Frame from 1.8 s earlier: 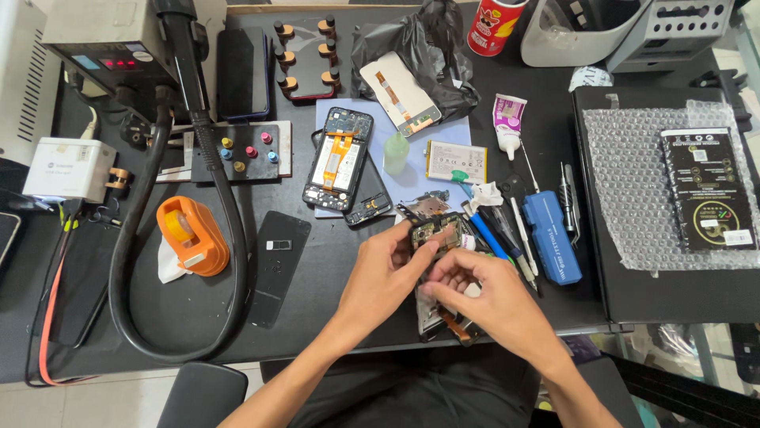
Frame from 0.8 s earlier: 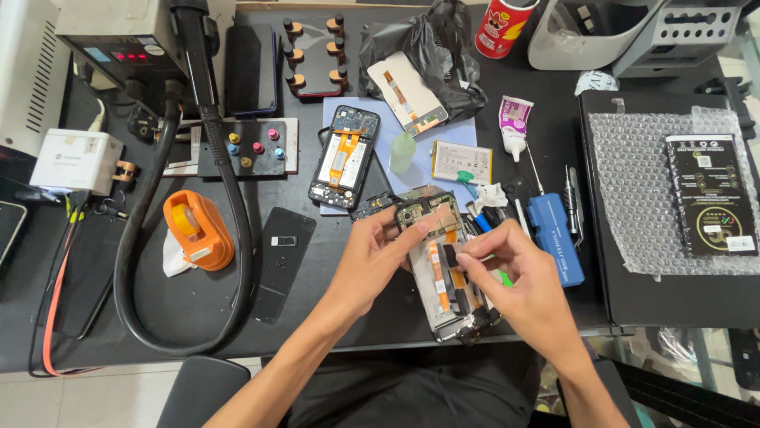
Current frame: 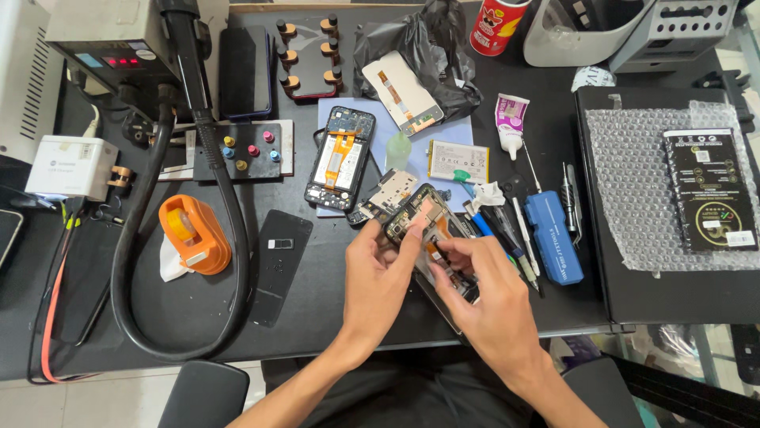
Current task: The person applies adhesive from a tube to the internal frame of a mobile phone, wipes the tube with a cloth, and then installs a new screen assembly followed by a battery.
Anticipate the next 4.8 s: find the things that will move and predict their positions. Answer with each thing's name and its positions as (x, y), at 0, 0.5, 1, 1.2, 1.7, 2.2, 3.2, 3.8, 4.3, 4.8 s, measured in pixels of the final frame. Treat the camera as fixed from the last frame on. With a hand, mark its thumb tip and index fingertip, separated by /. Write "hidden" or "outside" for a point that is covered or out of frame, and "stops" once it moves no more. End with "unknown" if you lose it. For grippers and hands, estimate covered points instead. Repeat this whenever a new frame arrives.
right hand: (434, 272)/(447, 242) (434, 275)/(442, 246) (428, 305)/(428, 270) (430, 306)/(433, 269) (441, 301)/(449, 251) (434, 274)/(443, 242) (439, 275)/(455, 257) (439, 278)/(434, 251) (439, 281)/(435, 253) (431, 283)/(430, 251)

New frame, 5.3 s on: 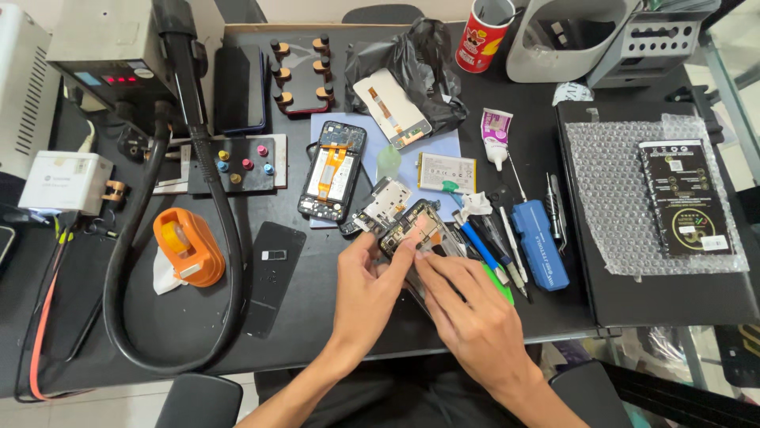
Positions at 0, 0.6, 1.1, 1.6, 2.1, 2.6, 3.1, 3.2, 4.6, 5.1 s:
opened phone frame with copper-shielded board: (431, 258) (435, 279) (436, 280) (434, 284) (448, 257) (449, 256) (452, 254) (451, 255) (437, 269) (434, 268)
left hand: (412, 240)/(410, 246) (426, 248)/(432, 236) (426, 246)/(435, 234) (424, 252)/(433, 227) (436, 300)/(436, 214) (436, 288)/(436, 217) (439, 286)/(418, 206) (438, 284)/(422, 214) (431, 249)/(437, 242) (429, 250)/(432, 248)
right hand: (427, 289)/(423, 257) (437, 282)/(451, 254) (450, 282)/(455, 283) (450, 279)/(454, 284) (466, 263)/(464, 265) (467, 260)/(466, 263) (471, 257)/(469, 258) (469, 259)/(468, 260) (455, 279)/(456, 277) (450, 281)/(449, 279)

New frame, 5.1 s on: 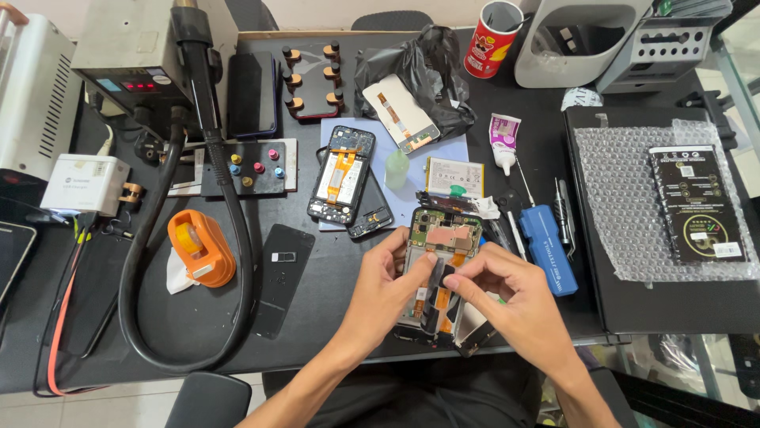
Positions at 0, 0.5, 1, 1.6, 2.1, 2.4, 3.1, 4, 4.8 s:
opened phone frame with copper-shielded board: (438, 275) (439, 274) (445, 271) (434, 260) (428, 251) (424, 246) (378, 271) (378, 273) (373, 268)
silver phone battery with green sticker: (455, 177) (455, 177) (455, 177) (455, 177) (455, 177) (455, 177) (448, 172) (460, 154) (374, 275)
left hand: (433, 257)/(436, 254) (432, 255)/(432, 260) (436, 258)/(445, 246) (412, 249)/(425, 236) (409, 245)/(418, 237) (418, 254)/(419, 232) (362, 277)/(361, 245) stops
right hand: (454, 287)/(453, 286) (452, 286)/(456, 285) (440, 286)/(448, 276) (418, 304)/(420, 262) (425, 302)/(434, 263) (422, 303)/(426, 264) (453, 194)/(453, 146) (452, 171)/(470, 133) (376, 278)/(394, 234)

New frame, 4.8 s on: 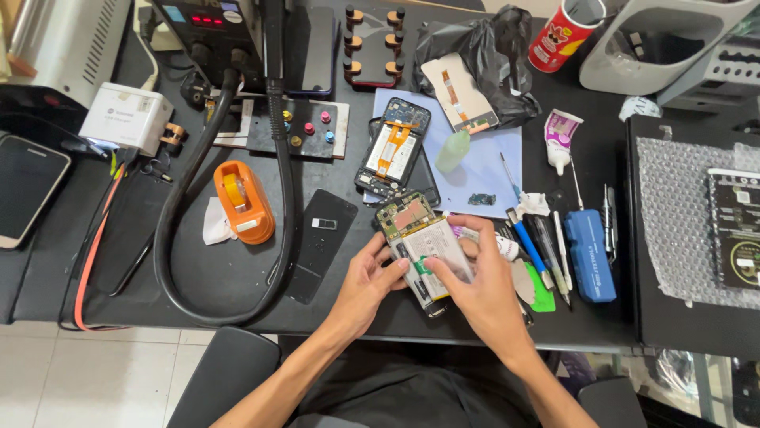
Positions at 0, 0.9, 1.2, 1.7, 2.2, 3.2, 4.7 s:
opened phone frame with copper-shielded board: (422, 252) (416, 253) (418, 254) (420, 256) (421, 258) (427, 271) (424, 266)
silver phone battery with green sticker: (436, 258) (423, 262) (423, 264) (426, 267) (426, 268) (431, 282) (428, 276)
left hand: (406, 261)/(406, 227) (403, 261)/(403, 227) (403, 262)/(404, 228) (404, 264)/(406, 228) (406, 265)/(411, 231) (410, 273)/(418, 241) (404, 263)/(412, 237)
right hand: (428, 262)/(451, 221) (430, 261)/(437, 231) (443, 256)/(442, 228) (445, 263)/(445, 232) (448, 262)/(445, 233) (450, 269)/(445, 254) (442, 268)/(438, 258)

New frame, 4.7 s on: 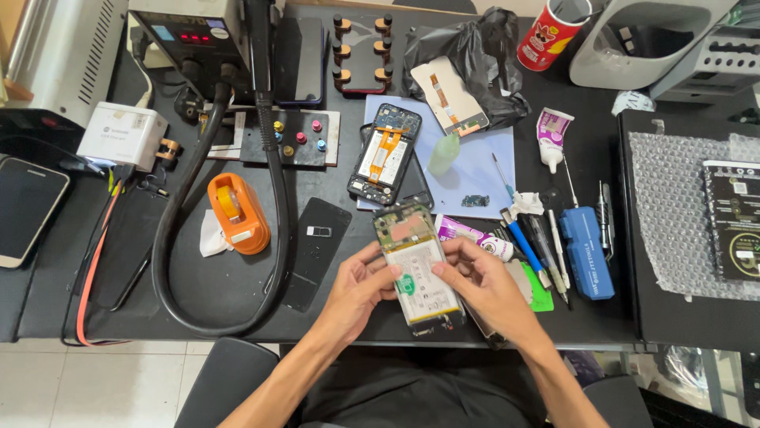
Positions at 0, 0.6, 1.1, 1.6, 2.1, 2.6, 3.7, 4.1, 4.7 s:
opened phone frame with copper-shielded board: (419, 270) (412, 266) (416, 270) (409, 258) (416, 254) (410, 250) (414, 255) (404, 267) (422, 289)
silver phone battery with green sticker: (423, 281) (416, 275) (420, 281) (414, 268) (419, 262) (415, 260) (418, 264) (409, 276) (423, 302)
left hand: (399, 268)/(407, 242) (390, 264)/(399, 234) (397, 268)/(405, 240) (386, 257)/(394, 231) (400, 267)/(408, 238) (401, 269)/(408, 246) (401, 270)/(410, 245) (388, 255)/(406, 254) (408, 279)/(423, 279)
right hand: (437, 271)/(433, 261) (451, 269)/(436, 266) (427, 278)/(437, 273) (436, 278)/(429, 276) (440, 274)/(437, 271) (436, 286)/(430, 271) (439, 278)/(438, 277) (432, 289)/(430, 285) (442, 274)/(443, 275)

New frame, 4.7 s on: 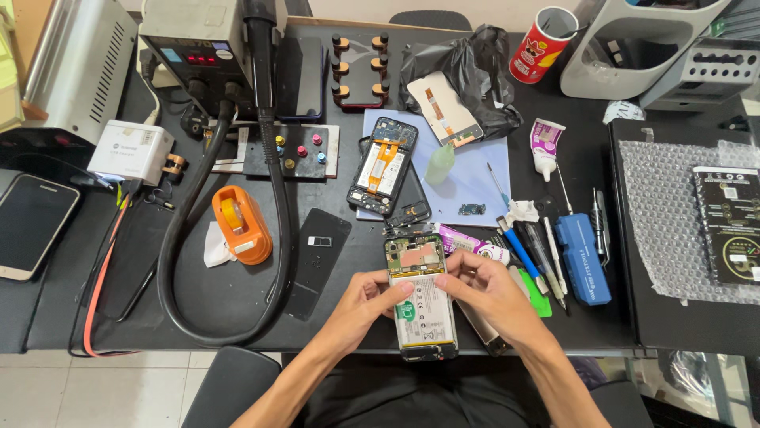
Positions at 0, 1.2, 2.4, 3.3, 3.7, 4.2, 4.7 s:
opened phone frame with copper-shielded board: (422, 296) (425, 303) (420, 295) (392, 269) (383, 278) (394, 269) (398, 267)
silver phone battery with green sticker: (423, 309) (425, 316) (421, 308) (397, 277) (389, 286) (399, 276) (403, 275)
left hand: (407, 286)/(422, 286) (416, 297)/(428, 295) (409, 290)/(421, 286) (372, 255)/(388, 246) (389, 264)/(411, 252) (385, 280)/(409, 248) (378, 275)/(410, 249)
right hand: (441, 281)/(442, 282) (433, 290)/(421, 264) (435, 280)/(422, 266) (422, 283)/(422, 293) (419, 288)/(423, 301) (427, 281)/(426, 294) (431, 276)/(430, 293)

